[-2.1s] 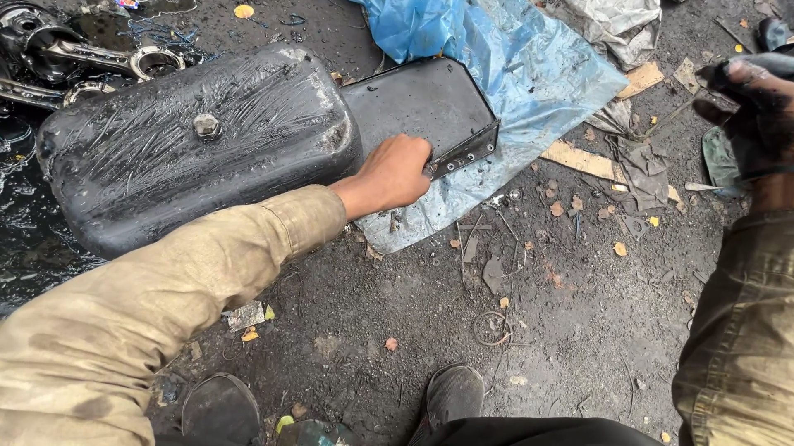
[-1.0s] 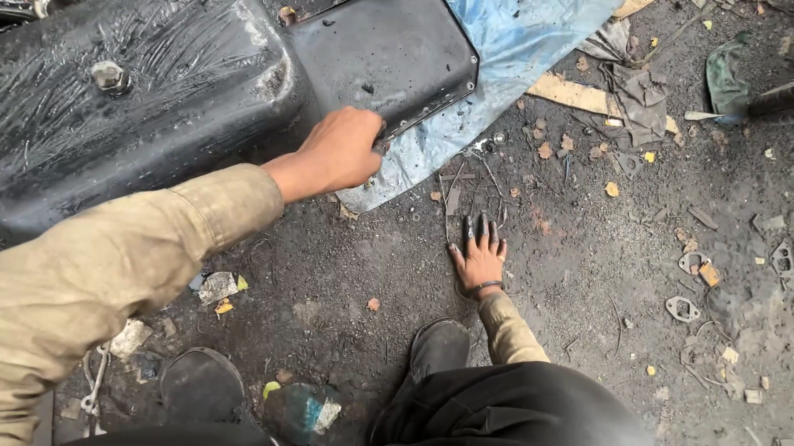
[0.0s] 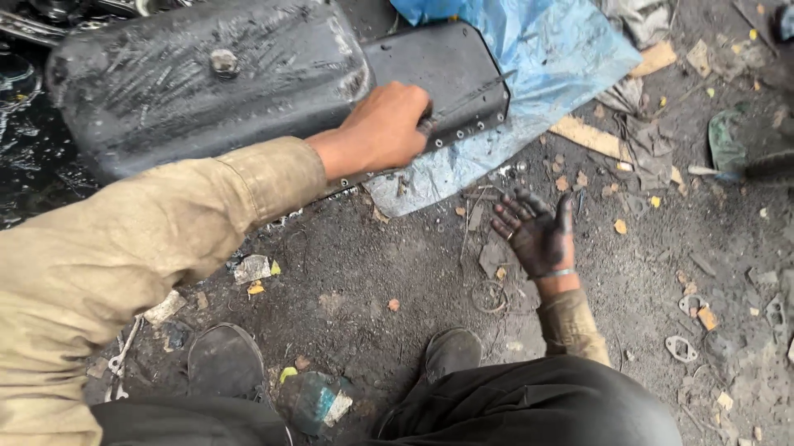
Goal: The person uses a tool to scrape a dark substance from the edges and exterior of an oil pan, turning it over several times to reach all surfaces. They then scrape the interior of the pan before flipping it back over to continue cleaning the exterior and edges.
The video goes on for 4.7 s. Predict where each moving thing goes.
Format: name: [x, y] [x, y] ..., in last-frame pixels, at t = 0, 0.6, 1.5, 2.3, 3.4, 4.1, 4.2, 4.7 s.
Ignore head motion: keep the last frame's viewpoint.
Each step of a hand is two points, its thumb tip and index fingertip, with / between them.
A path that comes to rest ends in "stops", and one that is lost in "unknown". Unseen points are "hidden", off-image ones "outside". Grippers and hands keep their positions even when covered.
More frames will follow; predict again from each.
scraper knife with dark handle: [454, 105] [406, 73] [428, 41] [453, 49] [395, 65] [397, 80] stops
left hand: [410, 133]/[415, 129] [355, 133]/[363, 123] [400, 77]/[396, 84] [410, 94]/[412, 109] [379, 87]/[373, 88] [365, 110]/[374, 82] stops
right hand: [567, 194]/[518, 193] [439, 33]/[412, 49] outside outside [491, 266]/[472, 239] [503, 267]/[500, 265] [503, 259]/[500, 255] [508, 262]/[494, 247]

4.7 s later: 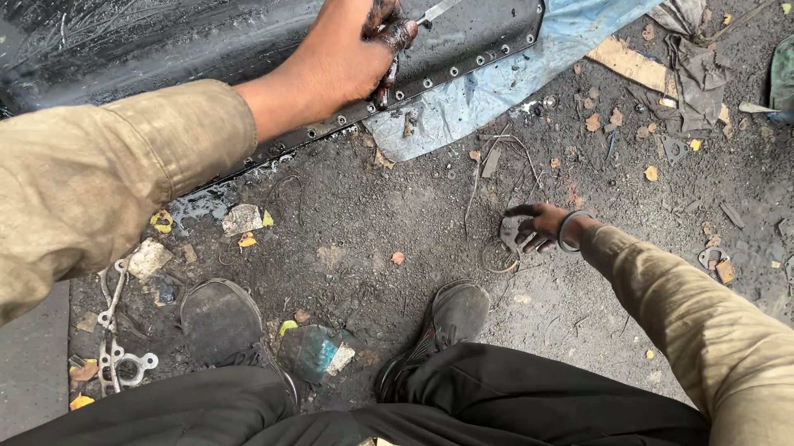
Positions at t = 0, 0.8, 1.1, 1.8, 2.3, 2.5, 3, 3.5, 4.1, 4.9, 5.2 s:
scraper knife with dark handle: [428, 16] [434, 12] [431, 23] [427, 31] [430, 27] [430, 35] [413, 56] [354, 17] [369, 35] [279, 44] [350, 8]
left hand: [382, 48]/[393, 10] [397, 42]/[409, 21] [396, 48]/[407, 14] [410, 46]/[400, 28] [398, 52]/[406, 25] [424, 42]/[410, 24] [389, 75]/[391, 63] outside outside outside outside
right hand: [521, 229]/[507, 211] [513, 225]/[502, 210] [518, 192]/[509, 195] [520, 171]/[509, 173] [489, 193]/[506, 159] [473, 222]/[493, 181] [483, 44]/[447, 57] [374, 44]/[367, 13] [396, 68]/[387, 46] [322, 64]/[317, 58] [366, 33]/[358, 22]

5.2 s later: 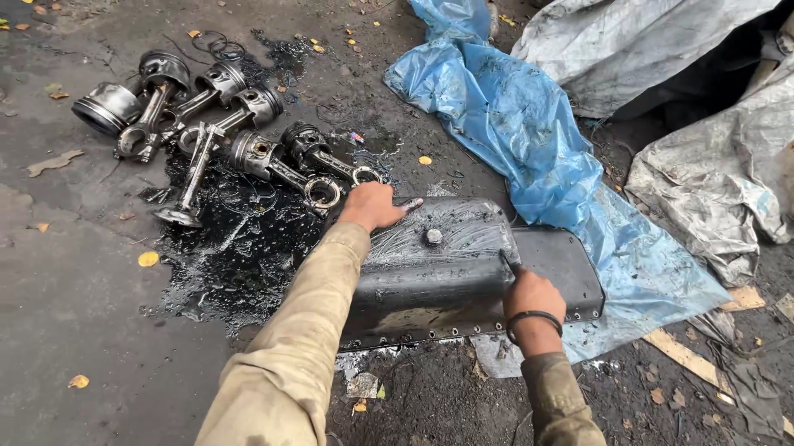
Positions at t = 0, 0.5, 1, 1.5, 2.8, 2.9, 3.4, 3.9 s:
scraper knife with dark handle: [510, 264] [472, 272] [520, 270] [548, 275] [465, 286] [508, 288] [428, 274] [410, 281]
left hand: [400, 212]/[383, 204] [401, 210]/[389, 202] [402, 212]/[390, 204] [405, 211]/[392, 203] [400, 207]/[388, 197] [402, 208]/[388, 195] [404, 208]/[388, 199] [398, 191]/[385, 183]
right hand: [519, 279]/[512, 271] [499, 293]/[495, 287] [517, 293]/[519, 289] [557, 296]/[553, 283] [482, 306]/[487, 295] [499, 303]/[504, 297] [459, 293]/[460, 289] [430, 294]/[430, 284]

